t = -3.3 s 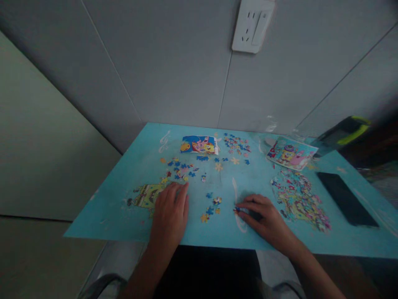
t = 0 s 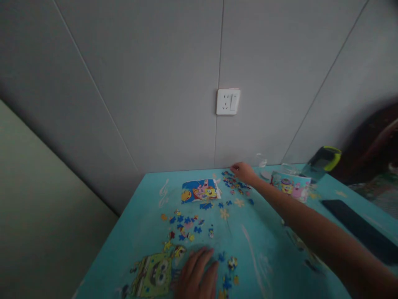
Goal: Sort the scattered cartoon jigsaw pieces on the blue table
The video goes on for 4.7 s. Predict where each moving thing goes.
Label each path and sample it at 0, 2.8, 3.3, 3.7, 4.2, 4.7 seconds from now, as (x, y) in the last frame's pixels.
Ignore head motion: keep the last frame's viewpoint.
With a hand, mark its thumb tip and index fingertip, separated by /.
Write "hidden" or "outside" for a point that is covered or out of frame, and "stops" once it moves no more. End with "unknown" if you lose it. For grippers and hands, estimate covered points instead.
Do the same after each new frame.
small multicolored jigsaw piece: (232, 168) (249, 184) (232, 170) hidden hidden hidden
right hand: (232, 170)/(232, 172) (252, 186)/(250, 183) (235, 170)/(234, 169) (236, 172)/(236, 171) (246, 252)/(239, 251) (243, 271)/(236, 267)

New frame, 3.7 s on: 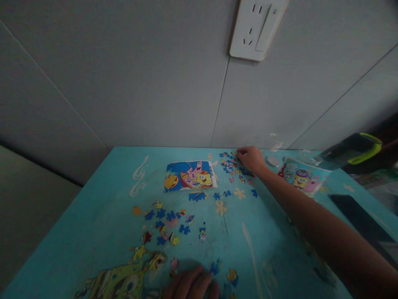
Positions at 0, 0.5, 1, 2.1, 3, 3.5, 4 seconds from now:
yellow and blue jigsaw piece: (232, 276) (232, 276) (233, 276) (230, 268) (232, 274) stops
right hand: (238, 152)/(237, 151) (249, 264)/(238, 260) (242, 284)/(232, 278) (237, 275)/(231, 266) outside/(231, 286) outside/(229, 290) outside

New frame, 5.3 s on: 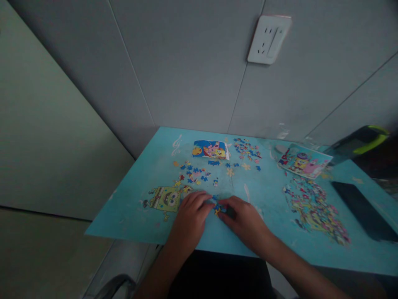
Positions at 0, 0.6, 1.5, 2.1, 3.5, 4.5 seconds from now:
blue jigsaw piece with yellow tip: (218, 208) (219, 212) (269, 155) (259, 154) hidden hidden
left hand: (206, 209)/(217, 206) (206, 209)/(217, 203) (216, 213)/(220, 212) (217, 214)/(221, 215) (216, 209)/(217, 208) (231, 150)/(232, 151)
right hand: (222, 214)/(218, 206) (222, 215)/(217, 210) (272, 155)/(271, 157) (264, 153)/(264, 154) (314, 174)/(305, 166) (313, 172)/(317, 156)

